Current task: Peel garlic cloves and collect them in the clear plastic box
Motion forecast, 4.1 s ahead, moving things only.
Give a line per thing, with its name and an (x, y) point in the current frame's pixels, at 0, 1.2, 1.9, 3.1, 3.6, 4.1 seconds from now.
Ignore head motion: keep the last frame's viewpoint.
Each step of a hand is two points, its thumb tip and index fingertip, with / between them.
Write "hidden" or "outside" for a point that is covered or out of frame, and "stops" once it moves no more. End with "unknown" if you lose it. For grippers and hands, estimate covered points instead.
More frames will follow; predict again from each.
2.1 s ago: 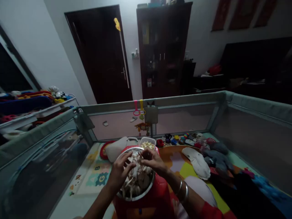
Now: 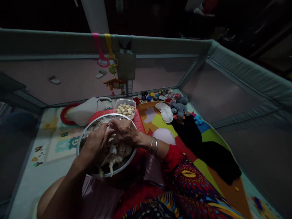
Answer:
garlic bulb: (110, 127) (111, 128) (107, 132) (105, 127) (87, 139) (91, 139)
left hand: (111, 128)/(111, 131) (111, 128)/(117, 128) (101, 128)/(107, 136) (99, 117)/(109, 127) (84, 132)/(91, 138) (88, 131)/(97, 134)
right hand: (109, 127)/(108, 126) (113, 127)/(109, 126) (106, 131)/(107, 138) (111, 128)/(112, 131) (121, 137)/(119, 137) (127, 135)/(123, 137)

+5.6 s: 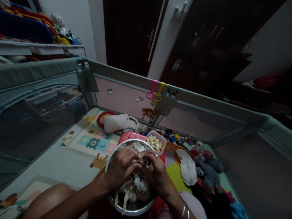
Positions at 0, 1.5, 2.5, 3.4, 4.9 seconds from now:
small garlic clove: hidden hidden (148, 153) (146, 154) (140, 159)
right hand: (143, 164)/(143, 160) (142, 164)/(144, 157) (146, 154)/(148, 150) (146, 156)/(147, 150) (142, 160)/(141, 159)

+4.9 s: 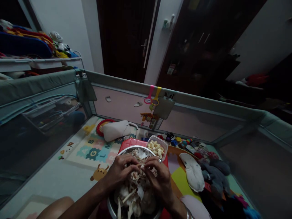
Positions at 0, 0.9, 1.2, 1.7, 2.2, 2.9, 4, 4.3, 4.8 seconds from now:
small garlic clove: (142, 166) (141, 163) (142, 163) (142, 162) (141, 162) (146, 160) (141, 163) (140, 163) (142, 163)
left hand: (137, 166)/(139, 168) (139, 163)/(143, 166) (140, 164)/(144, 165) (139, 164)/(143, 166) (138, 161)/(140, 166) (138, 164)/(138, 169) (139, 166)/(143, 170) (138, 167)/(139, 174) (136, 164)/(138, 169)
right hand: (144, 167)/(143, 166) (142, 163)/(141, 164) (143, 163)/(141, 164) (144, 166)/(140, 162) (144, 166)/(139, 163) (149, 159)/(147, 159) (145, 169)/(139, 162) (143, 171)/(138, 162) (145, 164)/(142, 161)

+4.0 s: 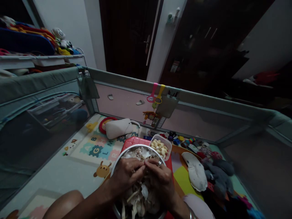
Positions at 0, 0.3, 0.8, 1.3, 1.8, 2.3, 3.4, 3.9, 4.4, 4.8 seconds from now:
small garlic clove: (145, 162) (144, 162) (147, 162) (150, 159) (147, 163) (147, 165) (150, 163) (146, 163) (145, 164) (150, 164)
left hand: (143, 166)/(148, 170) (142, 167)/(143, 174) (140, 164)/(142, 169) (142, 164)/(142, 169) (144, 164)/(148, 164) (143, 166)/(147, 167) (145, 164)/(149, 164) (144, 164)/(148, 166) (144, 166)/(147, 170) (144, 164)/(147, 168)
right hand: (149, 169)/(143, 162) (148, 171)/(142, 162) (149, 164)/(146, 160) (152, 160)/(149, 155) (147, 166)/(146, 165) (149, 166)/(147, 167) (151, 163)/(150, 164) (149, 166)/(145, 161) (149, 169)/(143, 165) (150, 166)/(149, 162)

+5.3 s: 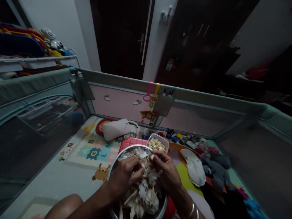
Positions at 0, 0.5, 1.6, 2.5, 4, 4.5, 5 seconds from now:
small garlic clove: (152, 157) (148, 165) (151, 164) hidden hidden hidden hidden
left hand: (140, 167)/(141, 170) (144, 168)/(149, 165) (141, 165)/(143, 171) (129, 165)/(142, 165) (144, 167)/(147, 166) (143, 168)/(148, 162) (142, 168)/(143, 169)
right hand: (154, 157)/(153, 152) (148, 165)/(150, 165) (152, 165)/(153, 164) (164, 150)/(162, 148) (148, 169)/(146, 168) (147, 167)/(145, 169) (147, 170)/(144, 167)

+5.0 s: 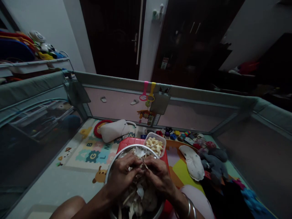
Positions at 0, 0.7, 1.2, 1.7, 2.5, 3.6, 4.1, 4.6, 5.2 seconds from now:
garlic bulb piece with stem: (142, 165) (136, 166) hidden hidden hidden hidden hidden hidden hidden
pinkish garlic clove: hidden (146, 166) (139, 165) (139, 163) (145, 161) (141, 166) (152, 153) (145, 159) (145, 163)
left hand: (139, 167)/(140, 168) (138, 164)/(143, 161) (140, 160)/(135, 163) (141, 161)/(139, 168) (134, 165)/(139, 169) (139, 165)/(143, 170) (136, 162)/(138, 167) (136, 165)/(143, 163) (142, 169)/(148, 166)
right hand: (144, 169)/(140, 166) (147, 165)/(143, 162) (143, 169)/(140, 168) (143, 171)/(139, 165) (147, 163)/(147, 160) (145, 169)/(140, 166) (152, 155)/(153, 152) (147, 162)/(148, 157) (144, 166)/(145, 158)

